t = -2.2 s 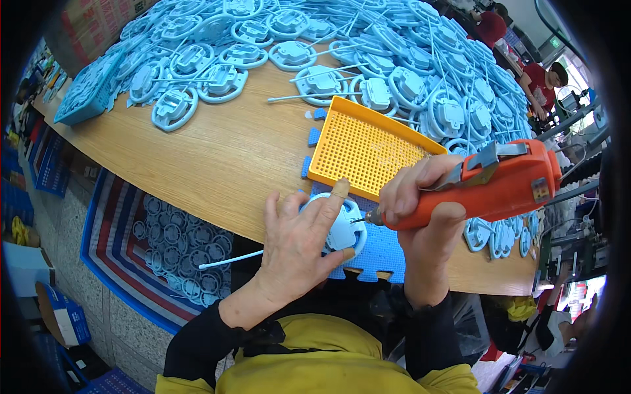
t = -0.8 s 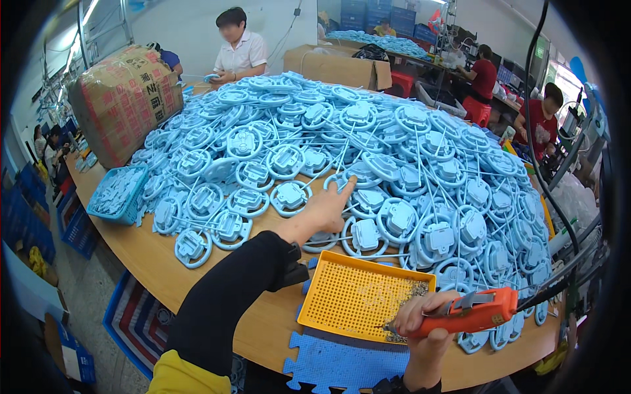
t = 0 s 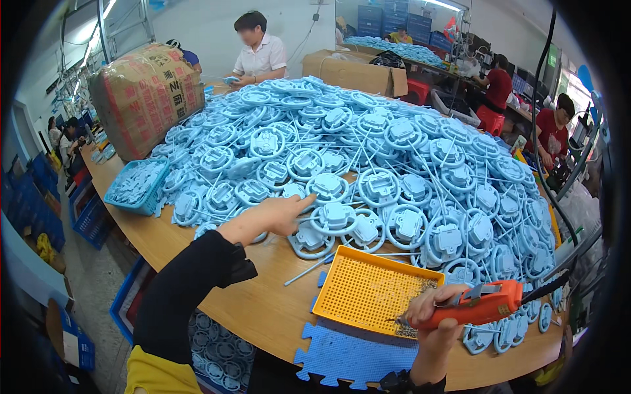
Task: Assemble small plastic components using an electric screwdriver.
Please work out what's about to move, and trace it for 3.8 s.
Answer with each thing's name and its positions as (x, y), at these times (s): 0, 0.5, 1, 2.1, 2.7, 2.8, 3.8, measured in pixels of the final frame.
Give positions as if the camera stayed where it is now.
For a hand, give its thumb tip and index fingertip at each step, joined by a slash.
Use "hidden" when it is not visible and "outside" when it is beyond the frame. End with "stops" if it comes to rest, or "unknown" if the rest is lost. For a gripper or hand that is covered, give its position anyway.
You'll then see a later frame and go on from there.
orange electric screwdriver: (471, 305) (462, 313) (465, 315) (466, 303) (458, 309) stops
light blue toy steering wheel: hidden hidden (303, 311) (331, 340) stops
left hand: (294, 223)/(311, 194) (373, 214)/(394, 181) (311, 325)/(315, 289) (223, 244)/(206, 220) (162, 218)/(159, 207) (163, 216)/(160, 205) (299, 338)/(307, 334)
right hand: (451, 324)/(442, 294) (449, 336)/(439, 292) (449, 329)/(440, 292) (447, 313)/(443, 284) (422, 296)/(416, 259) (420, 287)/(412, 251) (436, 317)/(429, 290)

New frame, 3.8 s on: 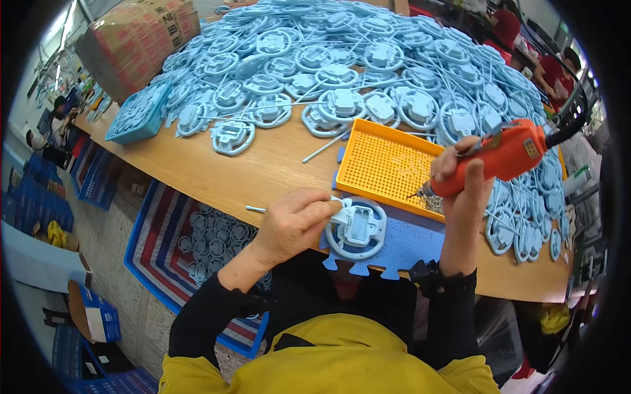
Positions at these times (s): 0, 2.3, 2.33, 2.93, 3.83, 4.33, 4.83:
orange electric screwdriver: (491, 160) (490, 166) (490, 166) (487, 147) (470, 137) (492, 156) (468, 135)
light blue toy steering wheel: (356, 228) (358, 232) (358, 232) (358, 230) (370, 233) (370, 232) hidden
left hand: (326, 215)/(336, 205) (349, 252)/(363, 226) (350, 253)/(365, 226) (349, 250)/(368, 238) (368, 258)/(378, 238) (369, 257)/(377, 240) unknown
right hand: (474, 162)/(460, 143) (472, 172)/(460, 152) (472, 172)/(460, 151) (453, 151)/(450, 138) (444, 135)/(442, 132) (472, 157)/(463, 136) (450, 130)/(443, 125)

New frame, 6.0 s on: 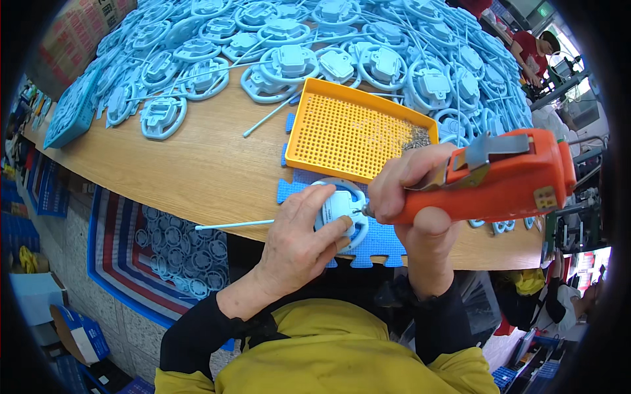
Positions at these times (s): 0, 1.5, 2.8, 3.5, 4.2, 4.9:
orange electric screwdriver: (478, 182) (470, 98) (462, 147) (470, 103) (482, 109) (469, 142)
light blue toy steering wheel: (337, 214) (174, 189) stops
light blue toy steering wheel: (289, 64) (284, 70) (318, 221) (137, 170) stops
light blue toy steering wheel: (335, 67) (335, 67) (335, 67) (335, 67) (296, 50) (278, 215)
left hand: (340, 239)/(347, 221) (291, 93)/(314, 16) (317, 243)/(324, 177) (260, 113)/(279, 79) (242, 80)/(254, 36) (261, 319)/(268, 279)
right hand: (434, 227)/(403, 168) (450, 92)/(434, 86) (423, 193)/(397, 151) (453, 100)/(432, 90) (461, 102)/(447, 91) (478, 197)/(382, 119)

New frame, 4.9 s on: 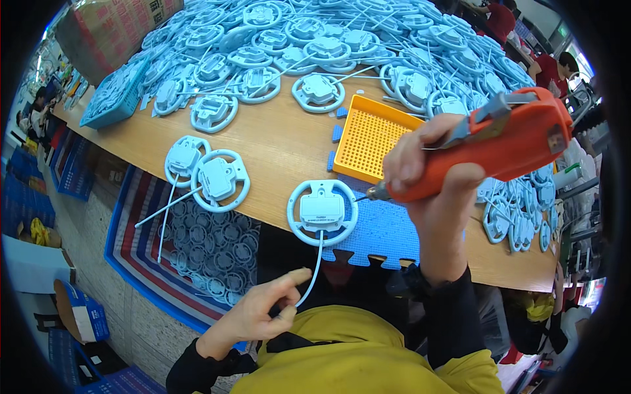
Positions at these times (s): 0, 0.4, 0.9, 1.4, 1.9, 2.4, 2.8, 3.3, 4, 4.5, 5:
orange electric screwdriver: (483, 143) (411, 111) (363, 95) (491, 130) (509, 131) (503, 132) (504, 130) (497, 127) (489, 121) (486, 119) (498, 172)
light blue toy steering wheel: (220, 180) (220, 180) (220, 180) (220, 180) (181, 214) hidden hidden hidden hidden hidden hidden
light blue toy steering wheel: (186, 160) (186, 160) (186, 160) (186, 160) (147, 186) hidden hidden hidden hidden hidden hidden
light blue toy steering wheel: (322, 212) (324, 216) (325, 215) (200, 253) hidden hidden hidden hidden hidden hidden hidden
light blue toy steering wheel: hidden hidden hidden hidden hidden hidden (332, 70) (311, 99) (328, 211) (357, 224) (373, 217)
left hand: (291, 311)/(304, 271) (295, 311)/(316, 279) (284, 306)/(304, 276) (166, 263)/(161, 226) (193, 217)/(190, 178) (354, 68)/(343, 31) (356, 88)/(368, 56) (315, 125)/(336, 84) (336, 222)/(334, 175) (354, 251)/(363, 195) (372, 240)/(380, 177)
right hand: (489, 176)/(423, 129) (351, 147)/(344, 122) (287, 153)/(306, 133) (490, 135)/(457, 117) (505, 138)/(479, 122) (493, 142)/(468, 123) (492, 139)/(469, 120) (470, 122)/(466, 115) (468, 115)/(458, 112) (468, 112)/(456, 107) (496, 201)/(451, 161)

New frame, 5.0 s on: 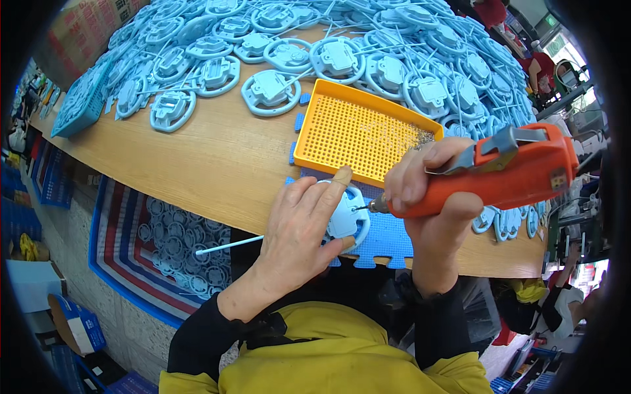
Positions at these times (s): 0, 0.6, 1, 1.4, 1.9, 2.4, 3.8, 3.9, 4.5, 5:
orange electric screwdriver: (488, 172) (468, 147) (480, 108) (472, 103) (475, 102) (469, 99) (488, 173) (497, 176) (507, 128) (500, 123)
light blue toy steering wheel: (270, 92) (270, 92) (270, 92) (275, 91) (243, 186) (325, 206) (312, 234) (292, 244) hidden hidden
light blue toy steering wheel: (290, 55) (290, 55) (290, 55) (290, 55) (290, 55) (290, 55) (290, 55) (290, 55) (290, 55) (310, 52)
left hand: (341, 239)/(346, 171) (336, 242)/(339, 175) (216, 202)/(215, 132) (266, 106)/(279, 64) (235, 202)/(225, 138) (326, 263)/(330, 203) (311, 257)/(304, 190) (298, 265)/(285, 200) (269, 87)/(284, 39) (305, 71)/(303, 51)
right hand: (485, 212)/(427, 155) (424, 181)/(407, 149) (466, 98)/(446, 92) (453, 96)/(441, 89) (457, 94)/(436, 88) (452, 94)/(433, 87) (469, 207)/(424, 160) (488, 212)/(439, 163) (506, 143)/(470, 118) (496, 138)/(463, 116)

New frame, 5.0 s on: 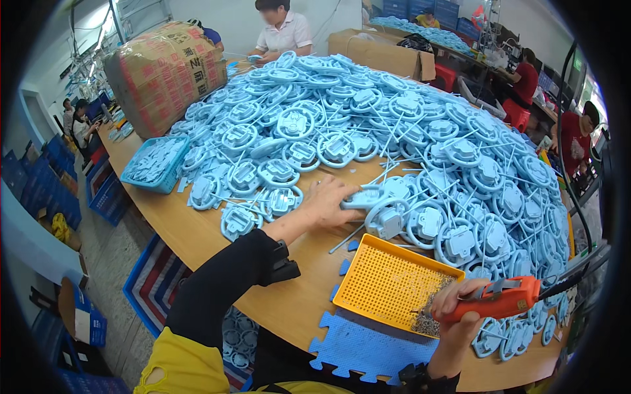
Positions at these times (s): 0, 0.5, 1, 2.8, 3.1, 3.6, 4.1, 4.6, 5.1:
orange electric screwdriver: (490, 299) (491, 306) (490, 281) (434, 348) (454, 334) (486, 293) (474, 283) (471, 278) (488, 305)
light blue toy steering wheel: (363, 199) (340, 165) (328, 339) (353, 346) (259, 347) hidden hidden hidden hidden
light blue toy steering wheel: hidden (323, 198) (323, 198) (323, 198) (323, 198) (331, 197) (293, 320) (348, 337) (354, 340)
left hand: (356, 214)/(358, 192) (319, 177)/(315, 175) (335, 319)/(332, 316) (359, 355)/(370, 314) (279, 358)/(280, 313) (330, 203)/(336, 176) (289, 334)/(288, 301) (334, 377)/(344, 348) (349, 360)/(360, 324)
right hand: (475, 319)/(465, 287) (478, 322)/(468, 289) (470, 285)/(466, 261) (407, 377)/(406, 327) (441, 367)/(431, 318) (470, 312)/(461, 274) (457, 296)/(449, 266) (446, 280)/(445, 266) (486, 324)/(468, 274)

